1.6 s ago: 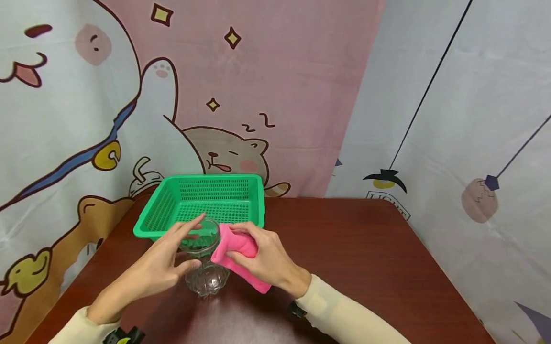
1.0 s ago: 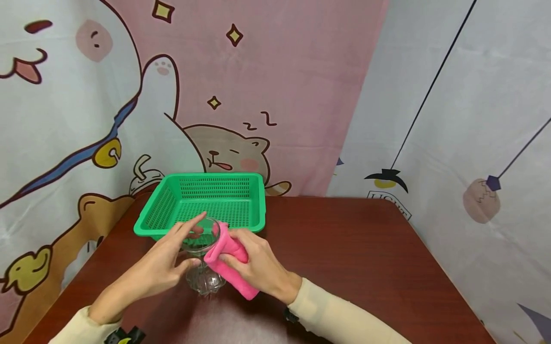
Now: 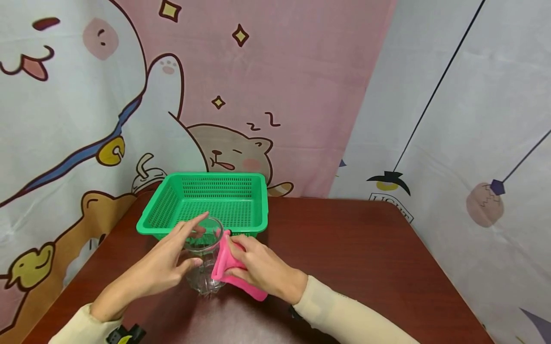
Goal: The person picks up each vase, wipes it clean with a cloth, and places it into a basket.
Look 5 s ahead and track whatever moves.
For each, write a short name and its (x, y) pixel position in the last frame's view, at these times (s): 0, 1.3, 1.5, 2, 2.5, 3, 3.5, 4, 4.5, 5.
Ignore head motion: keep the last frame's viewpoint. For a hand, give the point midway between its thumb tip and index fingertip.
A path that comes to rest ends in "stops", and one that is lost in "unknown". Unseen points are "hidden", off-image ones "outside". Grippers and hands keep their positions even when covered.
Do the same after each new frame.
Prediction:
pink cloth: (237, 269) (244, 273) (239, 269) (235, 264) (237, 255) (237, 257) (237, 261) (240, 269) (247, 277) (250, 280)
right hand: (230, 257) (234, 260) (231, 256) (230, 248) (233, 240) (231, 245) (231, 251) (231, 258) (240, 271) (244, 277)

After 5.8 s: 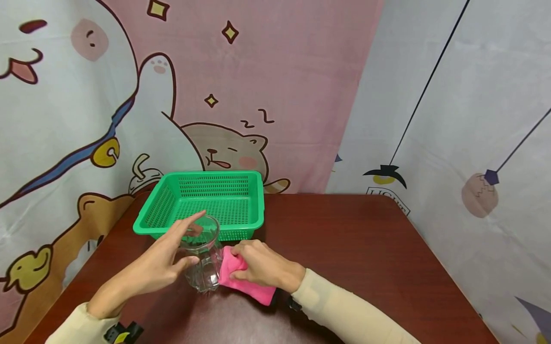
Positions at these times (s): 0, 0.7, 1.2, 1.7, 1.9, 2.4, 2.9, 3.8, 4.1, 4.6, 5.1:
pink cloth: (244, 275) (240, 271) (235, 265) (235, 258) (235, 254) (233, 257) (234, 266) (246, 278) (246, 278) (244, 274) (237, 267)
right hand: (236, 268) (230, 260) (226, 251) (228, 245) (228, 242) (225, 247) (227, 252) (237, 269) (237, 269) (234, 263) (227, 254)

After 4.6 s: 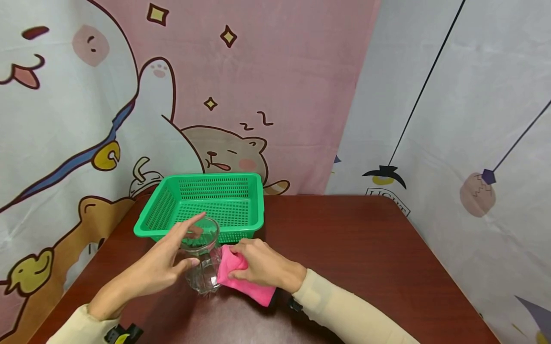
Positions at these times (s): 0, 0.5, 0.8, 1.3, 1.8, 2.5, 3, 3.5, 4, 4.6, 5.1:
pink cloth: (244, 275) (237, 268) (236, 267) (233, 261) (233, 259) (237, 268) (244, 276) (247, 280) (241, 272) (235, 262) (245, 254)
right hand: (234, 265) (227, 255) (226, 252) (227, 249) (226, 247) (227, 254) (236, 266) (238, 270) (231, 260) (227, 249) (235, 242)

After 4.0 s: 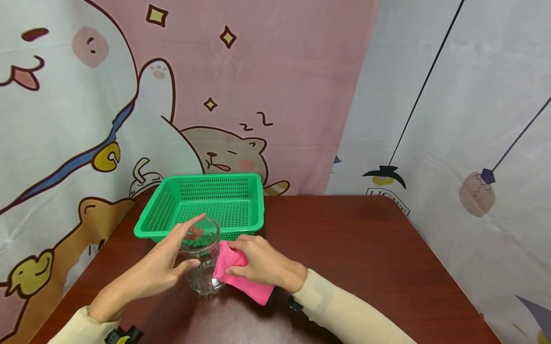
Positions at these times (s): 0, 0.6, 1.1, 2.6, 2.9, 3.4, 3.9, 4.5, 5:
pink cloth: (241, 272) (235, 262) (245, 254) (258, 261) (258, 262) (253, 263) (241, 260) (232, 265) (238, 273)
right hand: (231, 260) (227, 249) (235, 243) (251, 248) (250, 249) (244, 249) (232, 247) (223, 254) (230, 263)

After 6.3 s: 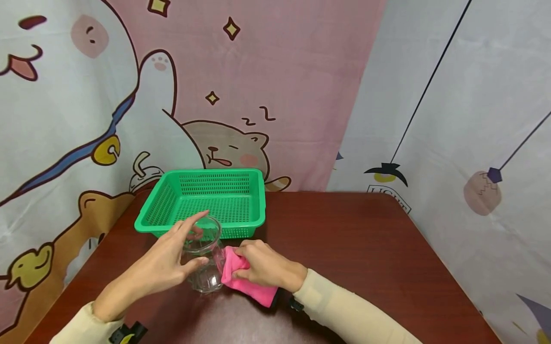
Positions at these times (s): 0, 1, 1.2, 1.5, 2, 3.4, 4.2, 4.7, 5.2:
pink cloth: (248, 276) (236, 260) (235, 258) (237, 254) (238, 253) (244, 269) (248, 276) (247, 273) (239, 265)
right hand: (236, 265) (225, 249) (226, 246) (228, 241) (228, 241) (235, 265) (242, 275) (237, 270) (228, 253)

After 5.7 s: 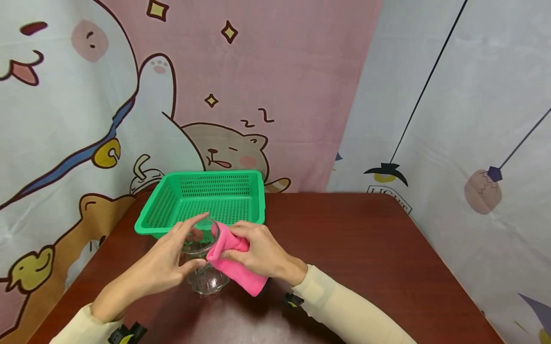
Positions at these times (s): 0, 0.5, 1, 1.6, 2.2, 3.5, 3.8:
pink cloth: (236, 258) (238, 253) (237, 254) (237, 256) (240, 267) (248, 277) (245, 273)
right hand: (225, 250) (226, 242) (225, 244) (226, 249) (231, 263) (243, 278) (236, 271)

